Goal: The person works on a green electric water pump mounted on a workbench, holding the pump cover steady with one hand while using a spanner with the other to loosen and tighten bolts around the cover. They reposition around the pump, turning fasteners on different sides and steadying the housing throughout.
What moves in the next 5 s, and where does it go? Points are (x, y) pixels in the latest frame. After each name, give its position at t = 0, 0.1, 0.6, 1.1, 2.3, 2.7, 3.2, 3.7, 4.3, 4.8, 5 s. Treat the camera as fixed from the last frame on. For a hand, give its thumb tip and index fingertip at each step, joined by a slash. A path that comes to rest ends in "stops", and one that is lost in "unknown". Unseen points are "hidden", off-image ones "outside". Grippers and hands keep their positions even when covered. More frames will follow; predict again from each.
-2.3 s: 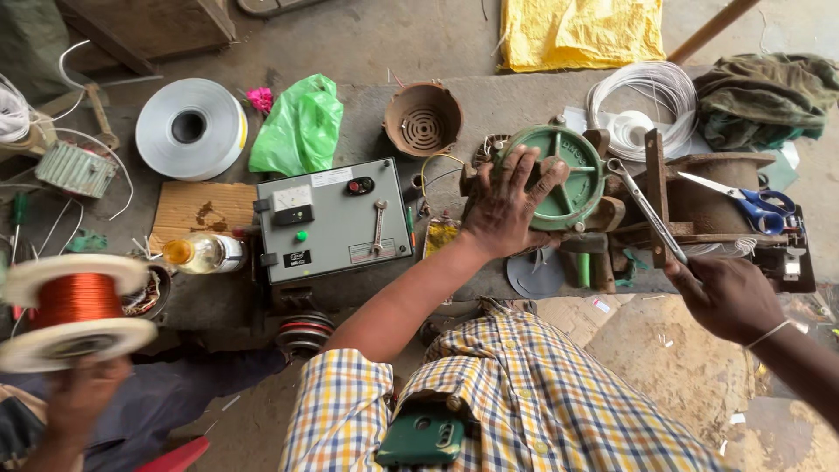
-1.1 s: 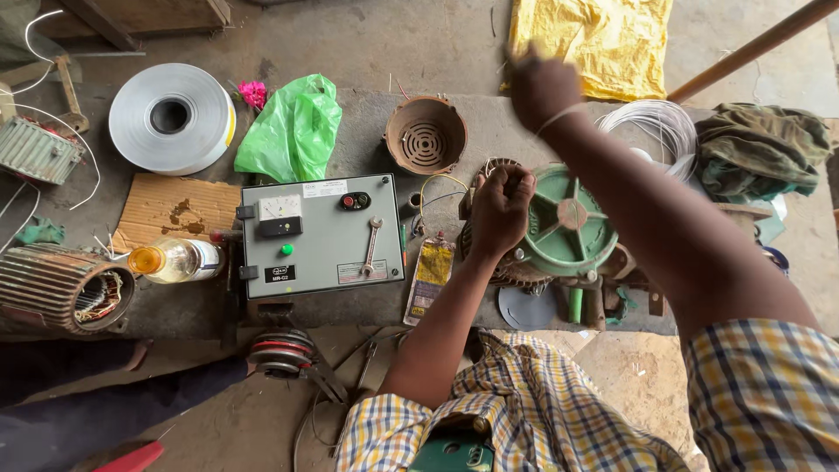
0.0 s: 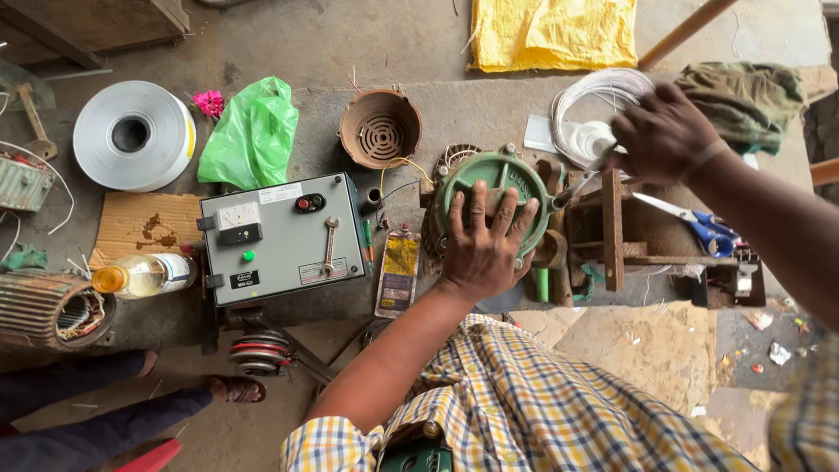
long silver ring spanner: (596, 170) (611, 183) (557, 244) (552, 237) (590, 204) (589, 197) (594, 201) (574, 221) (509, 275) (518, 266) (519, 260)
green electric water pump: (492, 210) (489, 208) (491, 202) (490, 199) (482, 209) (482, 209) (482, 211) (460, 219) (462, 207) (484, 198) (486, 195)
left hand: (531, 250)/(532, 200) (533, 247)/(532, 198) (532, 236)/(528, 184) (534, 233)/(529, 182) (522, 250)/(521, 202) (521, 253)/(521, 210) (515, 259)/(517, 210) (495, 270)/(497, 227) (483, 251)/(495, 215) (512, 248)/(519, 203) (516, 245)/(523, 201)
right hand: (602, 159)/(628, 133) (619, 184)/(651, 170) (561, 243)/(555, 274) (555, 242)/(538, 251) (581, 203)/(593, 208) (578, 199)/(592, 199) (595, 207)/(612, 208) (601, 224)/(644, 240) (485, 281)/(491, 331) (513, 271)/(494, 274) (520, 268)/(504, 272)

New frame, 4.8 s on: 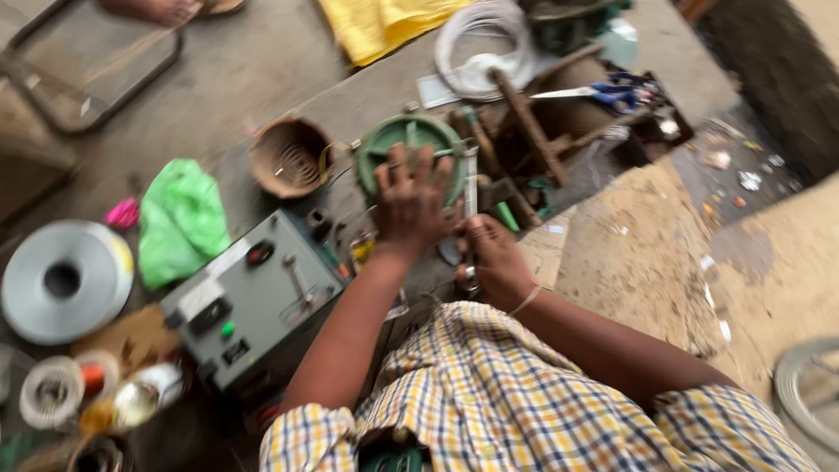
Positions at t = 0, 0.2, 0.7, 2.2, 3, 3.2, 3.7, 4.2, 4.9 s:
long silver ring spanner: (472, 212) (470, 206) (520, 154) (533, 168) (515, 200) (459, 212) (422, 206) (438, 218) (523, 157)
green electric water pump: (412, 169) (412, 165) (415, 169) (412, 184) (412, 179) (403, 175) (380, 172) (392, 172) (408, 174)
left hand: (459, 199)/(443, 156) (460, 195)/(444, 153) (461, 199)/(447, 157) (460, 217)/(447, 178) (457, 216)/(449, 174) (430, 196)/(431, 168) (416, 196)/(405, 165) (423, 202)/(419, 167) (451, 206)/(436, 169)
right hand: (470, 218)/(456, 231) (474, 212)/(463, 223) (535, 166)/(534, 192) (553, 168)/(569, 186) (534, 212)/(555, 234) (440, 228)/(440, 254) (410, 229)/(401, 229) (430, 225)/(420, 233) (536, 164)/(536, 176)

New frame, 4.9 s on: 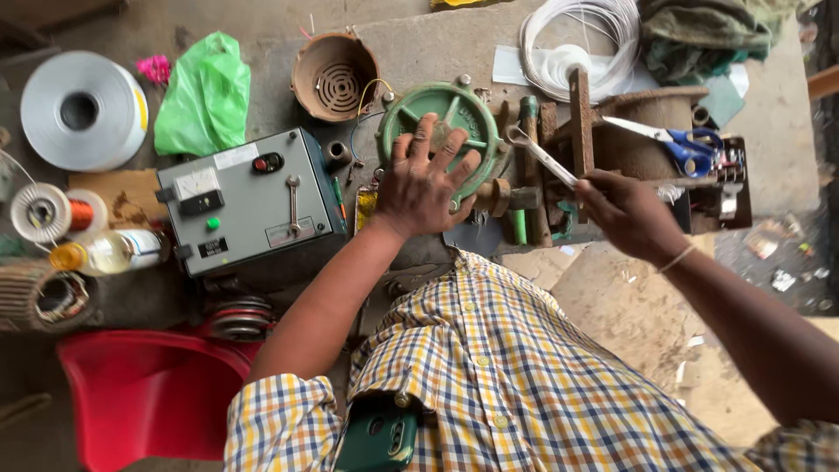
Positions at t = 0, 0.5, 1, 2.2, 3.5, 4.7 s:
long silver ring spanner: (564, 174) (569, 154) (566, 190) (488, 198) (563, 177) (496, 199)
left hand: (470, 194)/(470, 151) (472, 200)/(474, 160) (474, 205)/(476, 167) (485, 192)/(481, 146) (476, 199)/(474, 155) (487, 183)/(489, 141)
right hand: (573, 187)/(568, 199) (595, 158)/(591, 158) (580, 199)/(589, 219) (489, 210)/(462, 216) (581, 185)/(573, 180) (490, 212)/(472, 218)

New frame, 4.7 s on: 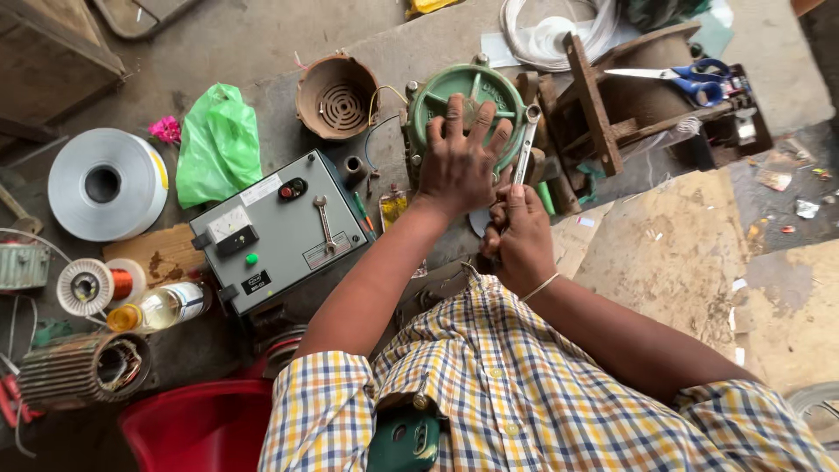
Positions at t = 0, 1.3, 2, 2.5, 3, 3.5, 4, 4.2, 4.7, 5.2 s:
long silver ring spanner: (520, 173) (582, 131) (583, 202) (487, 199) (644, 122) (578, 154) (581, 157) (575, 164) (581, 182) (506, 188)
green electric water pump: (465, 125) (457, 132) (461, 146) (457, 131) (463, 123) (459, 125) (457, 134) (453, 136) (457, 146) (453, 132)
left hand: (507, 161)/(501, 119) (497, 174)/(490, 130) (491, 199)/(497, 159) (485, 167)/(492, 137) (493, 171)/(497, 123) (503, 172)/(494, 121) (501, 177)/(492, 127) (498, 189)/(490, 132) (493, 198)/(500, 141) (494, 187)/(497, 133)
right hand: (518, 187)/(500, 197) (603, 135)/(606, 159) (602, 206)/(628, 231) (475, 198)/(466, 241) (616, 160)/(584, 167) (585, 149)/(586, 179) (576, 151)/(591, 182) (572, 161)/(578, 184) (589, 181)/(607, 212) (509, 189)/(490, 220)

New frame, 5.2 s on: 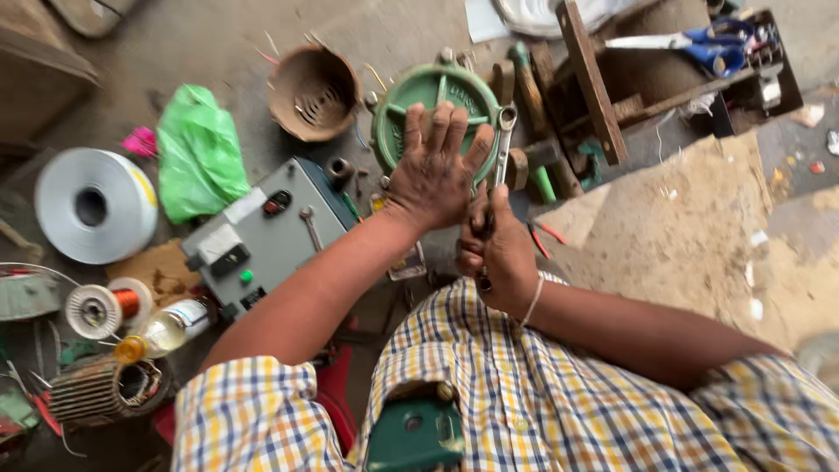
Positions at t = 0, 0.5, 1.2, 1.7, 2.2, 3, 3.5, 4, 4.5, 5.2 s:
long silver ring spanner: (498, 187) (514, 169) (583, 120) (592, 145) (617, 154) (541, 215) (632, 166) (592, 168) (575, 127) (576, 177)
green electric water pump: (438, 128) (446, 115) (442, 129) (444, 142) (451, 153) (448, 139) (451, 112) (444, 114) (440, 112) (438, 132)
left hand: (487, 183)/(485, 127) (491, 169)/(489, 108) (483, 179)/(486, 128) (488, 193)/(489, 144) (496, 195)/(495, 158) (482, 192)/(492, 149) (480, 169)/(490, 114) (472, 188)/(462, 146) (482, 182)/(478, 114) (464, 221)/(484, 163)
right hand: (502, 189)/(484, 223) (521, 175)/(505, 196) (591, 124)/(601, 145) (593, 144)/(620, 163) (626, 165)/(661, 186) (547, 218)/(552, 260) (596, 175)/(579, 196) (595, 158)/(589, 179) (574, 124)/(583, 148) (587, 180)/(588, 205)

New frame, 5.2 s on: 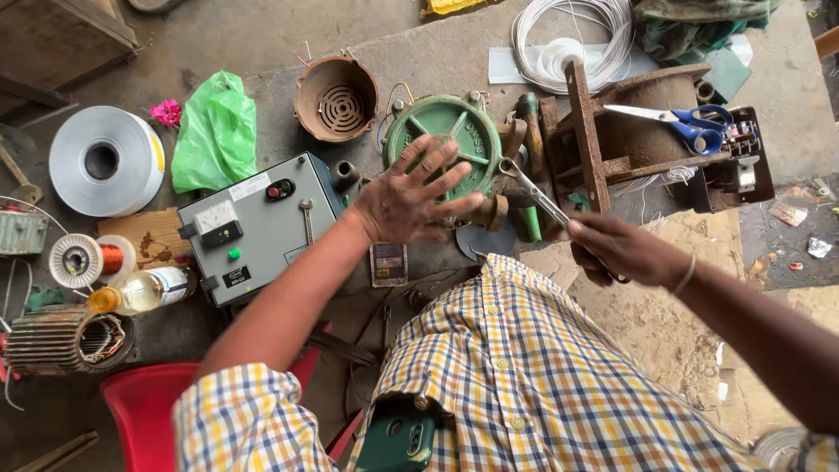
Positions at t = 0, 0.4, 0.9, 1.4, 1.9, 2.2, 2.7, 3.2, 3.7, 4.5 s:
long silver ring spanner: (561, 219) (568, 234) (581, 204) (565, 186) (555, 214) (548, 222) (542, 224) (517, 209) (537, 157) (546, 96)
green electric water pump: (443, 153) (446, 166) (449, 165) (449, 166) (451, 177) (450, 184) (447, 191) (448, 177) (450, 153) (440, 147)
left hand: (452, 239)/(480, 188) (434, 241)/(477, 193) (480, 217)/(484, 162) (466, 243)/(477, 178) (457, 249)/(491, 223) (456, 249)/(492, 225) (456, 251)/(491, 230) (465, 242)/(488, 217) (466, 214)/(487, 176) (504, 182)/(478, 113)
right hand: (571, 223)/(569, 246) (590, 239)/(584, 267) (598, 215)/(587, 251) (577, 194)/(580, 227) (566, 230)/(558, 259) (564, 233)/(557, 262) (561, 231)/(557, 259) (519, 224)/(515, 244) (544, 172)/(536, 187) (530, 98)/(557, 104)

